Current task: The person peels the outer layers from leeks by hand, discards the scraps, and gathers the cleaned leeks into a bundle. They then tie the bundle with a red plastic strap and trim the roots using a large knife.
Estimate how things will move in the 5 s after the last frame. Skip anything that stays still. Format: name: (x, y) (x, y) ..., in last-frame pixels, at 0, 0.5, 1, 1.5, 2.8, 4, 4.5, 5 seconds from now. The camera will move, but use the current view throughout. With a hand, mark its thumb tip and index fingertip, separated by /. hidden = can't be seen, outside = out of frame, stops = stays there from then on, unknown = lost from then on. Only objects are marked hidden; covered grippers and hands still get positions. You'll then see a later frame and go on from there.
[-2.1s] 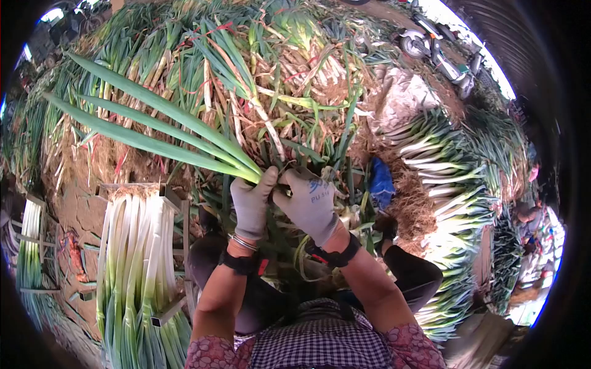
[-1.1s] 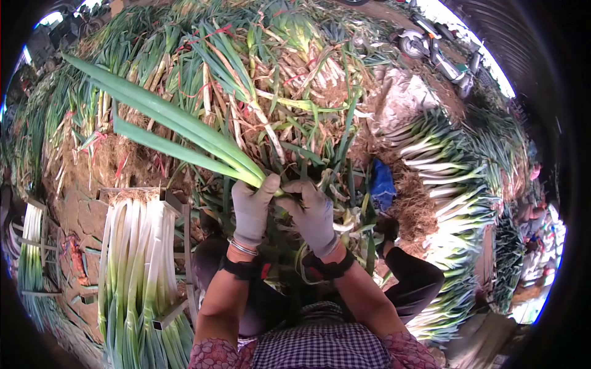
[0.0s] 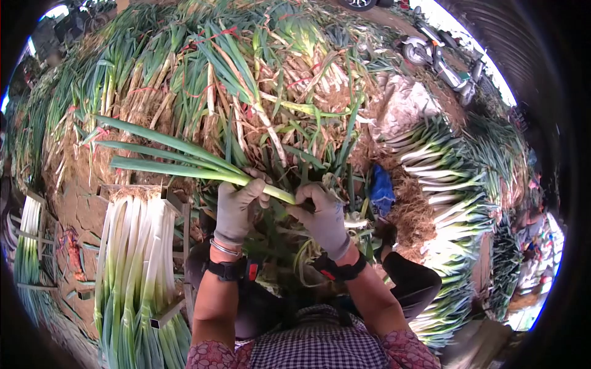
slender leek with a curved white stalk: (254, 184) (260, 185) (259, 176) (230, 171) (266, 186) (250, 185) (241, 178) (235, 172)
left hand: (261, 180)/(259, 175) (276, 190)/(273, 181) (279, 182)/(274, 183) (236, 164)/(236, 171) (252, 184)/(266, 177) (279, 200)/(274, 188) (267, 187)/(266, 181) (252, 175)/(256, 169)
right hand: (293, 208)/(302, 198) (296, 207)/(307, 195) (293, 205)/(301, 197) (408, 201)/(405, 207) (252, 186)/(263, 152) (312, 212)/(312, 209) (342, 210)/(334, 209) (325, 224)/(335, 213)

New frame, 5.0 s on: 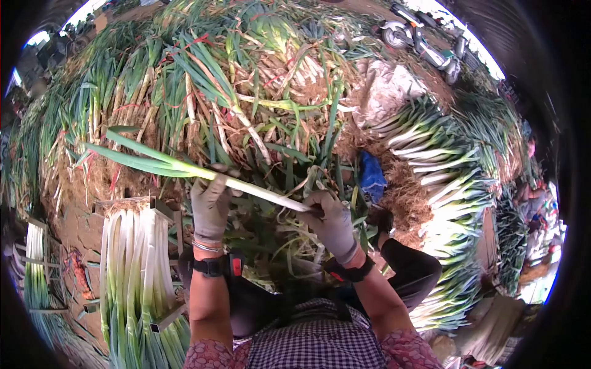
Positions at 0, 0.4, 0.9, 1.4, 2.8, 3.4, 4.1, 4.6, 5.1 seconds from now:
slender leek with a curved white stalk: (205, 173) (202, 171) (202, 178) (211, 186) (231, 190) (234, 193) (241, 192) (228, 189) (222, 183)
left hand: (220, 174)/(224, 168) (235, 177)/(239, 176) (237, 177)/(241, 184) (254, 188)/(253, 191) (275, 207)/(273, 197) (272, 201)/(269, 196) (276, 213)/(277, 201) (263, 199)/(262, 189) (206, 175)/(233, 164)
right hand: (301, 215)/(310, 203) (296, 208)/(303, 200) (296, 191)/(296, 189) (272, 177)/(276, 174) (296, 178)/(297, 182) (293, 192)/(296, 191) (287, 193)/(287, 183) (290, 216)/(296, 198) (298, 190)/(300, 190)

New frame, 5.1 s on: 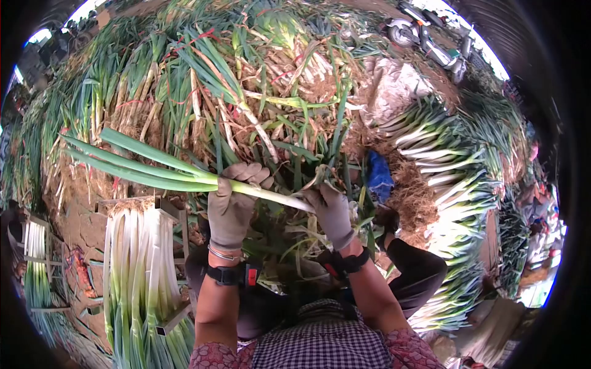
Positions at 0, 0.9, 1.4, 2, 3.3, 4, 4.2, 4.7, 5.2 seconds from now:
slender leek with a curved white stalk: (233, 185) (215, 183) (204, 183) (208, 184) (195, 196) (194, 184) (195, 181) (198, 178) (209, 173)
left hand: (216, 178)/(245, 165) (197, 174)/(220, 166) (183, 177)/(208, 159) (192, 183)/(211, 175) (169, 176)/(180, 175) (240, 168)/(258, 173) (240, 169)/(258, 175) (234, 169)/(250, 177) (233, 165)/(253, 178)
right hand: (310, 192)/(312, 192) (314, 201)/(323, 181) (327, 197)/(327, 194) (273, 207)/(277, 186) (341, 210)/(348, 189) (299, 198)/(304, 182) (298, 197)/(303, 187) (349, 203)/(354, 203) (330, 246)/(314, 236)

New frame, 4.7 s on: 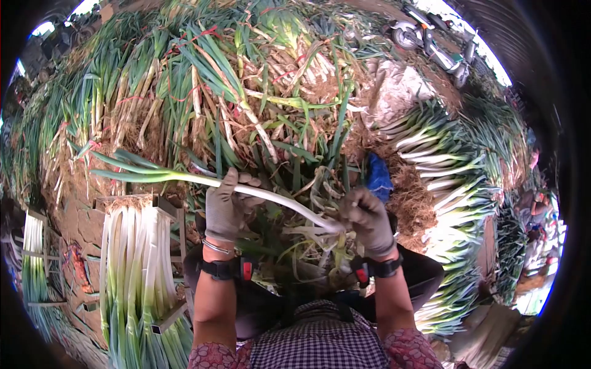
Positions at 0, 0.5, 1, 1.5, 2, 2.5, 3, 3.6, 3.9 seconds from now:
slender leek with a curved white stalk: (196, 179) (207, 174) (229, 180) (494, 171) (437, 324) hidden hidden hidden hidden
thick leek with long blue-green leaves: (244, 104) (244, 104) (244, 104) (244, 104) (244, 104) (244, 104) (245, 98) (240, 96) (255, 145)
left hand: (232, 170)/(248, 179) (232, 167)/(251, 180) (237, 167)/(248, 174) (511, 253)/(514, 237) (363, 235)/(358, 231) (303, 213)/(304, 215) (269, 193)/(273, 183) (250, 190)/(256, 183) (241, 162)/(250, 160)
right hand: (348, 209)/(353, 208) (327, 251)/(312, 240) (387, 234)/(392, 221) (469, 287)/(467, 277) (409, 326)/(410, 324) (478, 253)/(479, 246) (275, 158)/(276, 147) (276, 159)/(273, 164) (324, 223)/(326, 234)

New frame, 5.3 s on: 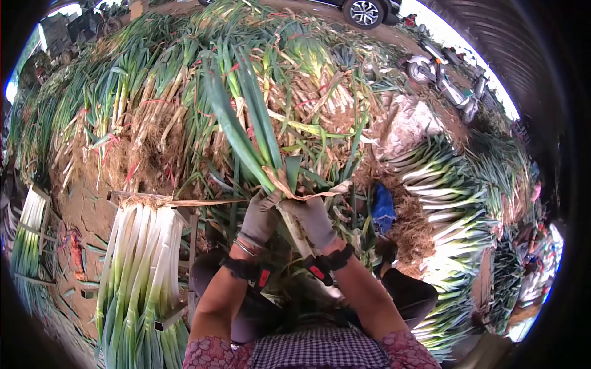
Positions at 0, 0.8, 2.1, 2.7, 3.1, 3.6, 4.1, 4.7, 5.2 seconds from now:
thick leek with long blue-green leaves: (279, 196) (248, 188) (267, 188) (262, 197) (260, 195) (260, 198) (261, 199) (243, 186) (219, 186)
left hand: (280, 192)/(283, 183) (245, 178)/(250, 176) (266, 179)/(265, 170) (253, 178)/(251, 173) (254, 181)/(252, 177) (254, 184)/(251, 179) (253, 186)/(248, 177) (246, 179)/(246, 174) (214, 173)/(227, 169)
right hand: (284, 204)/(284, 196) (326, 295)/(327, 280) (290, 246)/(284, 238) (287, 216)/(294, 208) (285, 211)/(293, 205) (295, 212)/(299, 209) (294, 208)/(297, 208) (304, 255)/(309, 245) (352, 293)/(347, 289)

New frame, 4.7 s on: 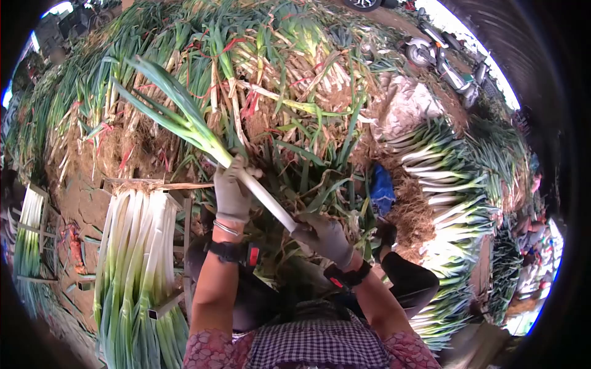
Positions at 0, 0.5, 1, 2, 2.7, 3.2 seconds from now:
thick leek with long blue-green leaves: (228, 161) (205, 164) (208, 158) (336, 170) (427, 181) (485, 151)
left hand: (236, 157)/(235, 152) (201, 151)/(214, 146) (200, 150)/(212, 143) (355, 173)/(348, 174) (431, 197)/(428, 188) (414, 181)/(413, 166)
right hand: (299, 237)/(304, 226) (350, 277)/(345, 273) (335, 259)/(330, 249) (344, 262)/(357, 244) (386, 232)/(380, 220) (442, 161)/(438, 162)

